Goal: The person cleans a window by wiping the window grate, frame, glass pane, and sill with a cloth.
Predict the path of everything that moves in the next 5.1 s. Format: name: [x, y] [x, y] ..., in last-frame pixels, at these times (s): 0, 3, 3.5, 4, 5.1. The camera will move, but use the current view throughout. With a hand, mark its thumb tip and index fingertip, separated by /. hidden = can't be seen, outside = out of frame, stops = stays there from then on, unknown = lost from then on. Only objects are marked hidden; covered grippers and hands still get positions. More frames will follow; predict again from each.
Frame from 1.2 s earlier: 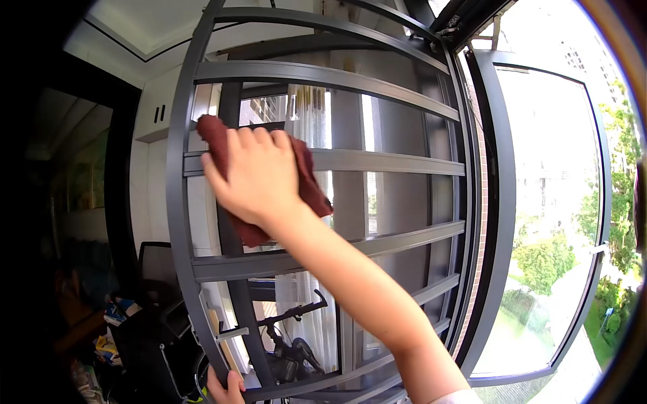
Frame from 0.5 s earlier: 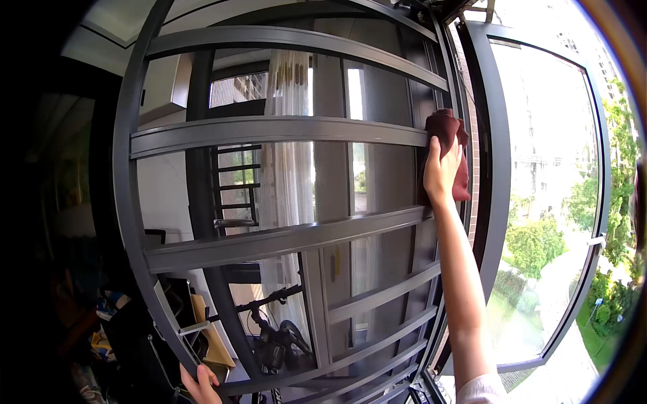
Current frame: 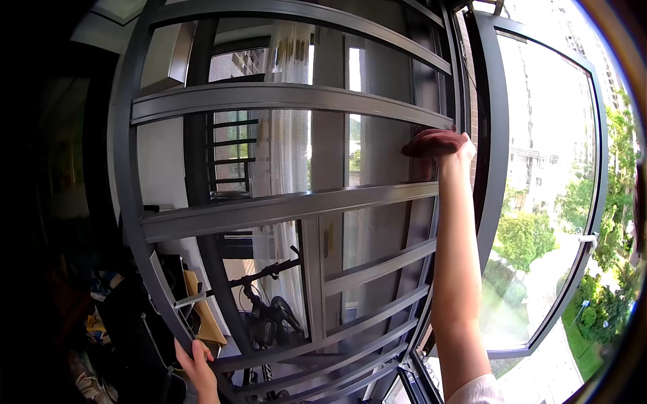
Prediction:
dark red cleaning cloth: [433, 143] hidden hidden [474, 153] [459, 242]

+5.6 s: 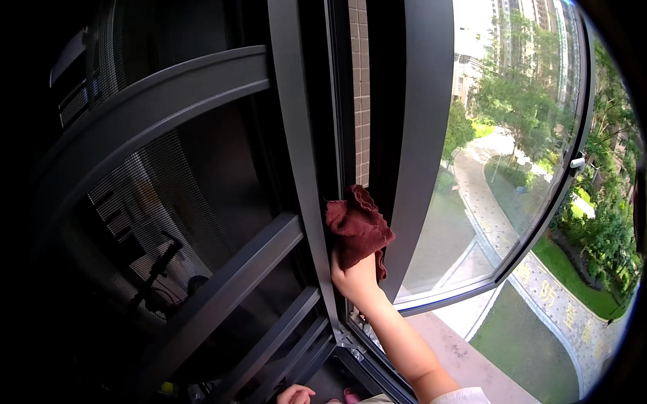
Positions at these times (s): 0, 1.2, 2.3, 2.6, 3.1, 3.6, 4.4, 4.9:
dark red cleaning cloth: [359, 228] [356, 276] [354, 297] [357, 301] [359, 303] [356, 305] [375, 323] [362, 345]
left hand: [305, 391]/[314, 395] [321, 390]/[328, 393] [289, 390]/[278, 370] [282, 383]/[258, 361] [292, 379]/[261, 357] stops
right hand: [339, 247]/[336, 227] [342, 291]/[340, 274] [347, 313]/[342, 295] [351, 317]/[346, 299] [351, 319]/[348, 298] [353, 321]/[353, 314] [390, 314]/[375, 308] [383, 331]/[363, 323]

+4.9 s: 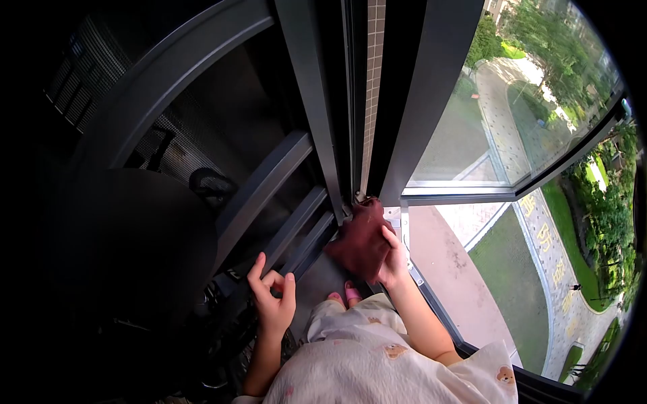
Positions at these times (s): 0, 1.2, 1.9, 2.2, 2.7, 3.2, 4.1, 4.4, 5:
dark red cleaning cloth: [361, 240] [349, 59] [370, 172] [361, 204] [359, 210] [366, 218] [358, 260] [356, 223] [352, 212]
left hand: [289, 276]/[261, 253] [300, 279]/[279, 261] [293, 278]/[266, 257] [290, 275]/[264, 257] [290, 273]/[263, 255] [291, 275]/[265, 257] [347, 246]/[342, 241] [348, 242]/[332, 225] [323, 299]/[321, 289]
right hand: [382, 228]/[364, 217] [336, 110]/[335, 82] [355, 183]/[353, 158] [355, 220]/[350, 202] [355, 228]/[356, 224] [373, 229]/[366, 224] [371, 250]/[363, 244] [365, 212]/[361, 204] [361, 199]/[358, 194]

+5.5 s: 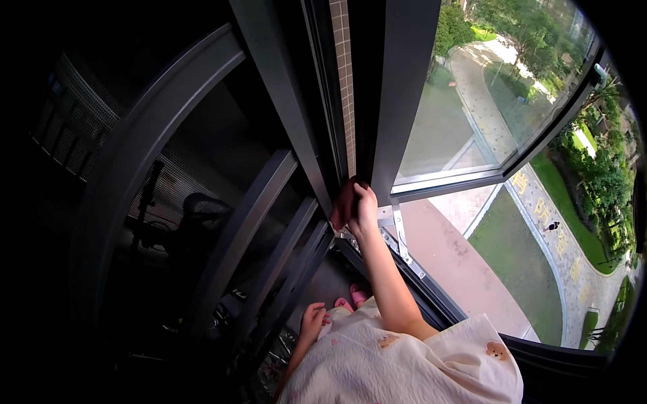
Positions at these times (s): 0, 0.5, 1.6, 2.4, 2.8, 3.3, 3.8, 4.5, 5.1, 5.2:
dark red cleaning cloth: [346, 203] [344, 186] [341, 145] [335, 74] [329, 12] outside outside [417, 98] [413, 199] [397, 213]
right hand: [356, 183]/[351, 179] [358, 175]/[353, 162] [358, 118]/[352, 115] [362, 25]/[343, 30] outside unknown

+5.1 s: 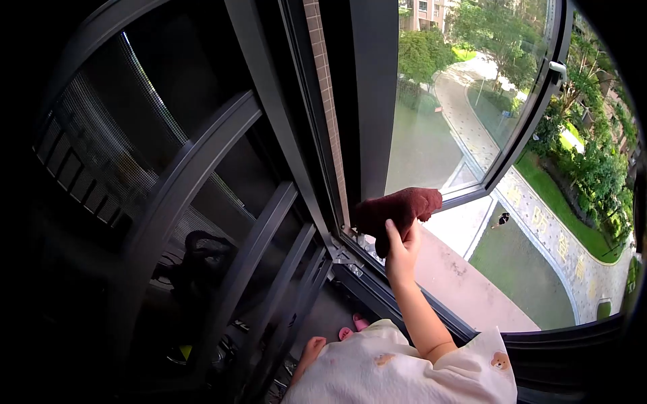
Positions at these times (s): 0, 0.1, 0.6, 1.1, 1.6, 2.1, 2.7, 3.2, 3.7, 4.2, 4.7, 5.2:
dark red cleaning cloth: [394, 212] [382, 227] [377, 191] [345, 106] [345, 178] [349, 222] [349, 226] [349, 226] [370, 282] [366, 296] [365, 235] [378, 248]
left hand: [324, 340]/[324, 339] [323, 341]/[323, 340] [324, 342]/[324, 341] [325, 338]/[324, 337] [328, 338]/[328, 337] [330, 342]/[330, 342] [334, 343]/[333, 343] [334, 344]/[334, 343] [330, 329]/[330, 325] [350, 295]/[356, 289] [351, 308]/[354, 306] [352, 321]/[354, 319]
right hand: [389, 221]/[394, 205] [382, 234]/[392, 216] [342, 208]/[346, 188] [318, 141]/[341, 109] [331, 198]/[336, 174] [341, 238]/[345, 222] [348, 242]/[345, 224] [352, 240]/[350, 220] [383, 280]/[367, 267] [377, 281]/[366, 276] [365, 249]/[359, 234] [350, 246]/[347, 236]

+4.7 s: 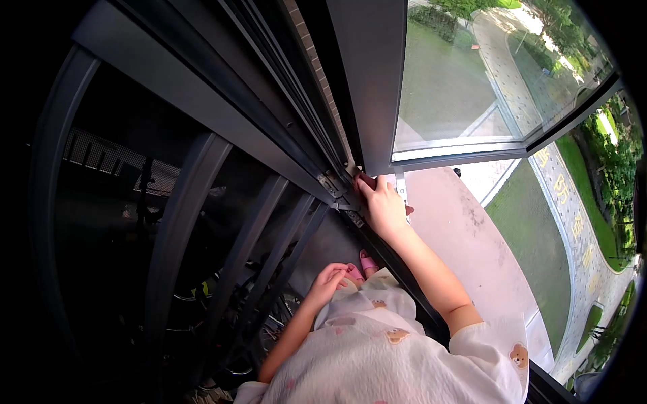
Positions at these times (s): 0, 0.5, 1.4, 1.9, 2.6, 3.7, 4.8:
dark red cleaning cloth: [368, 184] [386, 200] [339, 177] [385, 206] [429, 267] [464, 339] [417, 289]
left hand: [342, 270]/[347, 266] [343, 282]/[348, 279] [348, 283]/[352, 280] [347, 289]/[351, 290] [358, 288]/[361, 286] [344, 272]/[348, 274] [403, 286]/[416, 269]
right hand: [366, 202]/[361, 182] [351, 193]/[349, 179] [340, 188]/[345, 179] [353, 207]/[356, 203] [400, 256]/[406, 244] [452, 335]/[457, 332] [444, 296]/[438, 280]

